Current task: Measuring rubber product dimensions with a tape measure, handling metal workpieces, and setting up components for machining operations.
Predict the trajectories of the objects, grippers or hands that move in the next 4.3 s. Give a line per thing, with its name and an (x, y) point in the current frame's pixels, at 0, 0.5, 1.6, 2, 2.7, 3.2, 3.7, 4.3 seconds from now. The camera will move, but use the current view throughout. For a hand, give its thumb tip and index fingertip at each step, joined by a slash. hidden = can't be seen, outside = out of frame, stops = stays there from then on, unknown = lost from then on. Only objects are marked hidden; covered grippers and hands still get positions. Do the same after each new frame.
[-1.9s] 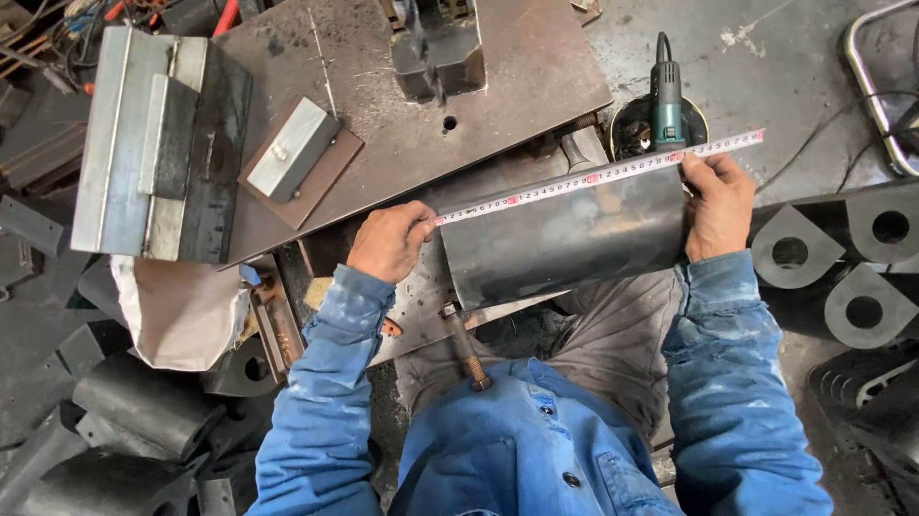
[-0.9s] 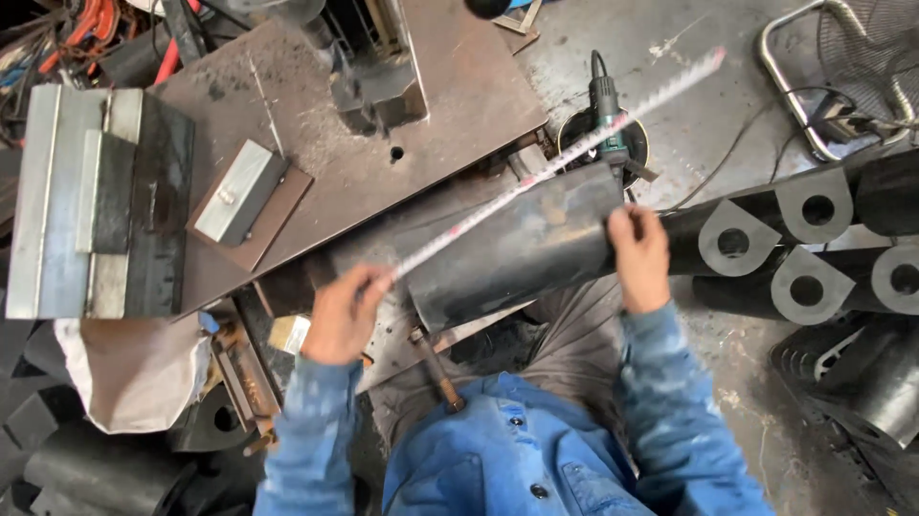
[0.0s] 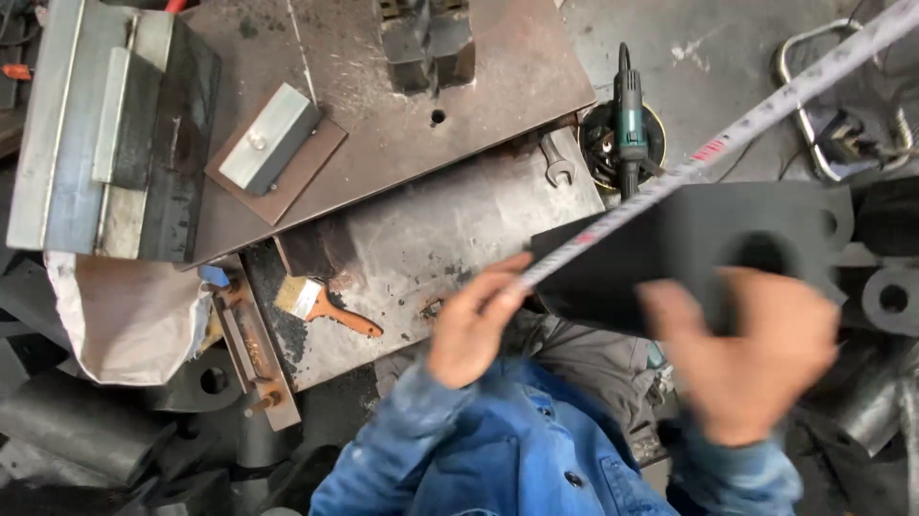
white measuring tape strip: (675, 179) (452, 160) (530, 137) (533, 139) (609, 183) stops
long black rubber fender: (675, 258) (525, 307) (579, 262) (565, 238) stops
left hand: (514, 298)/(525, 291) (382, 332)/(392, 317) (468, 278)/(468, 269) (442, 238)/(445, 234) (452, 225)/(447, 222) stops
right hand: (655, 301)/(717, 289) (430, 474)/(428, 458) (660, 213)/(658, 207) (660, 180)/(667, 177) (692, 180)/(681, 177) stops

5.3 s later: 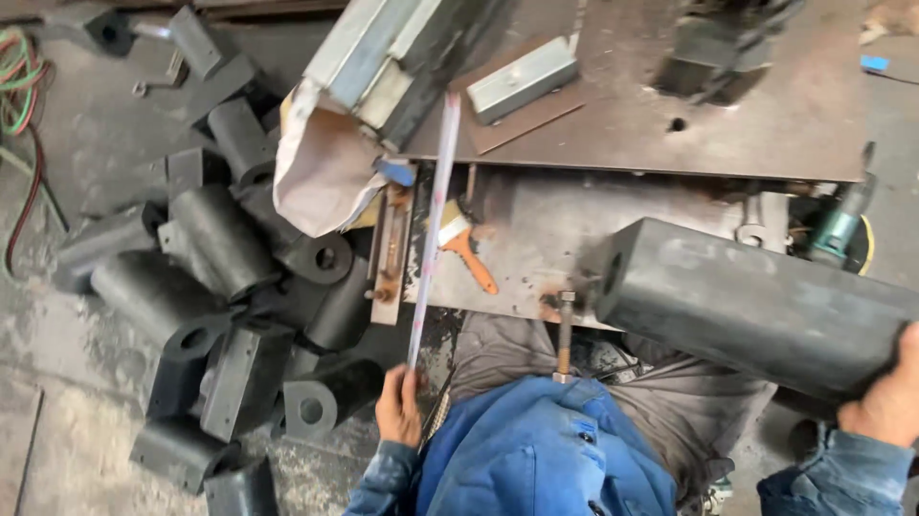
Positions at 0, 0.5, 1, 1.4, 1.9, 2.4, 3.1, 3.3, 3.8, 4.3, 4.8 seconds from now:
white measuring tape strip: (434, 229) (420, 265) (437, 254) stops
long black rubber fender: (761, 308) (773, 318) (746, 315) (756, 313) (745, 314) (741, 316) (588, 226) (602, 231) (599, 209) (566, 205) (570, 198)
large welded steel tube block: (395, 60) (395, 60) (395, 60) (395, 60) (395, 60) (395, 60) (395, 60) (395, 60) (395, 60) (430, 32) (423, 81)
left hand: (412, 371)/(415, 366) (412, 362)/(417, 363) (524, 294)/(507, 271) (561, 173)/(534, 167) (598, 221)/(586, 215) (659, 236)/(636, 228) (505, 205)/(457, 177) (479, 187)/(451, 163) (465, 162)/(417, 145) (424, 30)/outside (406, 107)/(362, 93)
right hand: (913, 334)/(890, 309) outside/(905, 318) (911, 345)/(890, 329) (913, 362)/(889, 350) (907, 358)/(886, 344) (887, 372)/(864, 365) (744, 197)/(726, 190) (764, 195)/(730, 185) (753, 159)/(725, 172) (731, 164)/(716, 171) (753, 167)/(743, 171)

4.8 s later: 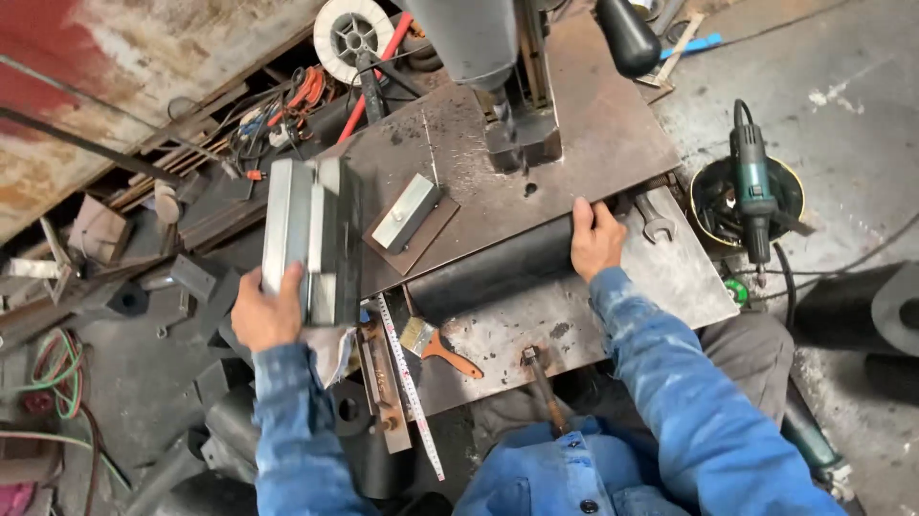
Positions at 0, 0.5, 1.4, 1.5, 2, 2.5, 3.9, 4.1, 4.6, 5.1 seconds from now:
large welded steel tube block: (310, 241) (385, 332) (642, 304) (620, 290) (568, 285) (511, 294) (502, 297) (515, 310) stops
small steel tube on rusty plate: (409, 218) (409, 218) (409, 218) (409, 218) (409, 218) (409, 218) (409, 218) (409, 218) (421, 208) (626, 268)
long rusty clamp bolt: (546, 390) (546, 390) (546, 390) (546, 390) (546, 390) (546, 390) (521, 362) (522, 365) (536, 377) (514, 370)
left hand: (297, 269)/(260, 273) (355, 389)/(304, 370) (497, 360)/(486, 344) (491, 367)/(478, 354) (491, 323)/(479, 316) (439, 335)/(445, 334) (544, 402)/(543, 409) (543, 406)/(550, 401) (551, 416)/(559, 415) (540, 408)/(541, 416)
right hand: (581, 202)/(583, 204) (576, 279)/(600, 233) (611, 342)/(595, 269) (589, 334)/(571, 264) (599, 297)/(636, 253) (556, 303)/(574, 261) (578, 292)/(582, 286) (555, 265)/(559, 255) (415, 237)/(383, 222) (610, 290)/(613, 244)

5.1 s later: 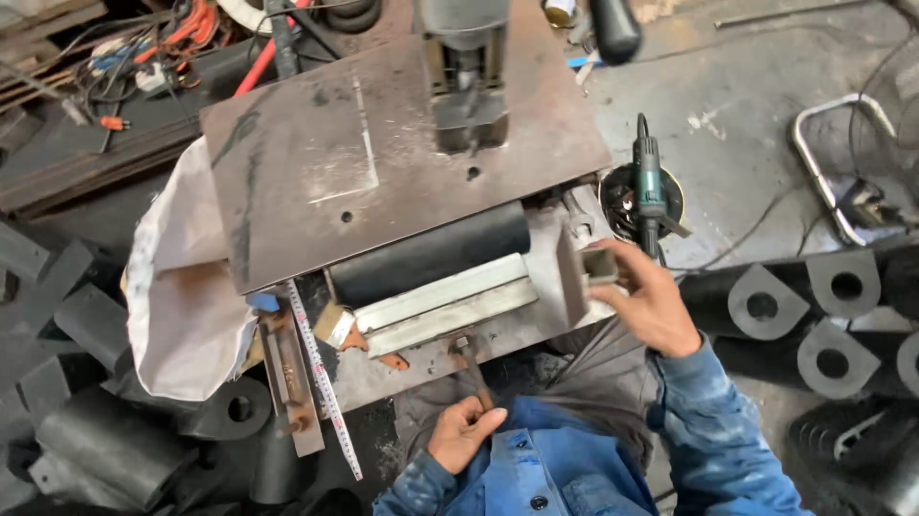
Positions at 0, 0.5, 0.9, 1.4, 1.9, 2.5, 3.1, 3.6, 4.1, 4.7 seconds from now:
small steel tube on rusty plate: (586, 268) (563, 230) (581, 226) (567, 201) stops
open-end steel wrench: (577, 216) (577, 216) (577, 216) (577, 216) (577, 216) (577, 216) (577, 216) (577, 216) (597, 205) (683, 287)
long rusty clamp bolt: (477, 377) (500, 380) (522, 379) (517, 386) (511, 389) (505, 381) (504, 380) (507, 384) (502, 372) (499, 365)
short dark clamp bolt: hidden hidden hidden (651, 193) (626, 190) (610, 180) (609, 181) (610, 186) hidden hidden
left hand: (502, 413)/(502, 419) (517, 413)/(522, 420) (545, 406)/(533, 417) (537, 418)/(527, 423) (530, 425)/(511, 431) (535, 418)/(511, 428) (523, 420)/(516, 424) (536, 419)/(521, 425) (531, 377)/(551, 380) (524, 380)/(547, 373)
right hand: (580, 293)/(582, 246) (565, 251)/(569, 214) (576, 217)/(582, 210) (644, 177)/(643, 161) (625, 174)/(616, 179) (617, 172)/(611, 177) (618, 168)/(609, 178) (621, 173)/(613, 180) (599, 213)/(611, 200) (703, 316)/(712, 314)

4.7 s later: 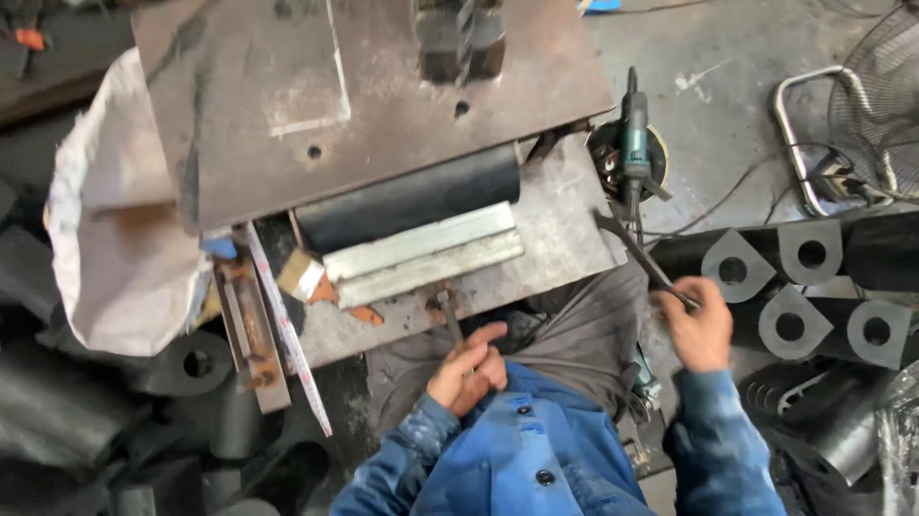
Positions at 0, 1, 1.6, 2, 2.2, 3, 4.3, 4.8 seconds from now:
open-end steel wrench: (646, 262) (511, 360) (417, 403) (432, 424) (493, 409) (494, 337) (419, 409) (539, 330)
long rusty clamp bolt: (454, 327) (461, 319) (472, 304) (455, 318) (439, 340) (483, 306) (457, 326) (460, 323)
left hand: (479, 344)/(503, 338) (477, 347)/(494, 368) (432, 368)/(436, 364) (425, 380)/(466, 363) (424, 365)/(478, 359) (456, 324)/(472, 315) (424, 356)/(480, 338) (428, 351)/(481, 337)
right hand: (662, 292)/(671, 290) (472, 385)/(472, 346) (363, 442)/(356, 424) (375, 461)/(366, 443) (438, 445)/(426, 423) (477, 342)/(471, 332) (394, 444)/(389, 421) (601, 308)/(590, 314)

